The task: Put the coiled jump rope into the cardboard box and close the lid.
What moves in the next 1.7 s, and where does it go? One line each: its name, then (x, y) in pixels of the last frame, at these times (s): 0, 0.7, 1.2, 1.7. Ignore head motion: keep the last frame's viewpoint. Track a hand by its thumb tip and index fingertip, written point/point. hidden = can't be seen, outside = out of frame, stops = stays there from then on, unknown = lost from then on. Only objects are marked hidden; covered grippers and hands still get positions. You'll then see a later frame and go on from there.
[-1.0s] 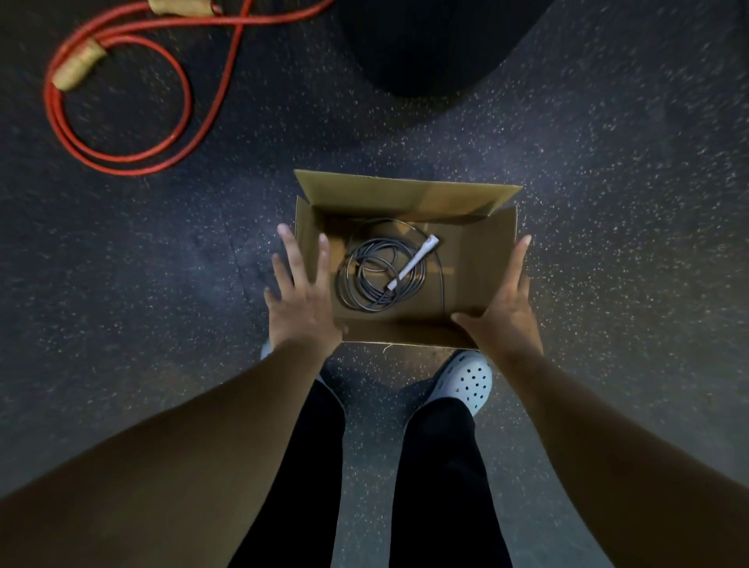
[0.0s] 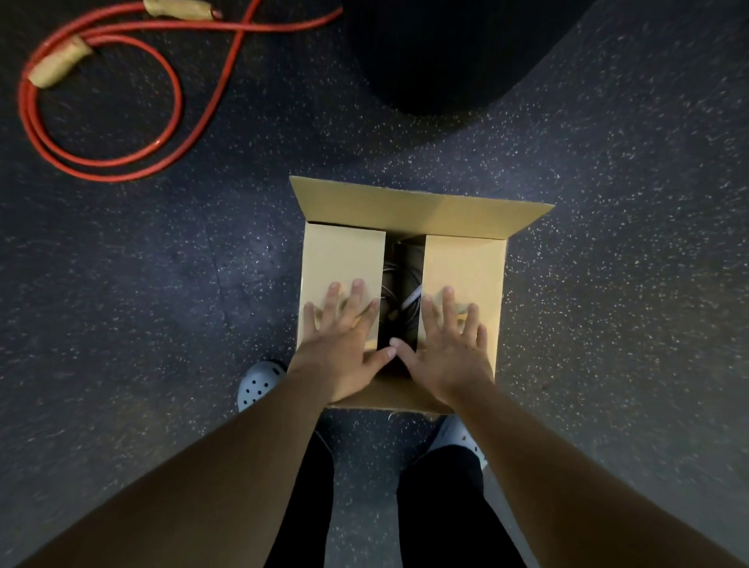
brown cardboard box: (404, 302) (410, 294) (419, 306) (401, 304)
left hand: (397, 348)/(378, 295) (404, 284)/(407, 172) (415, 273)/(404, 233) (378, 292)/(362, 252)
right hand: (395, 337)/(428, 293) (446, 319)/(450, 235) (455, 265)/(469, 234) (418, 294)/(429, 257)

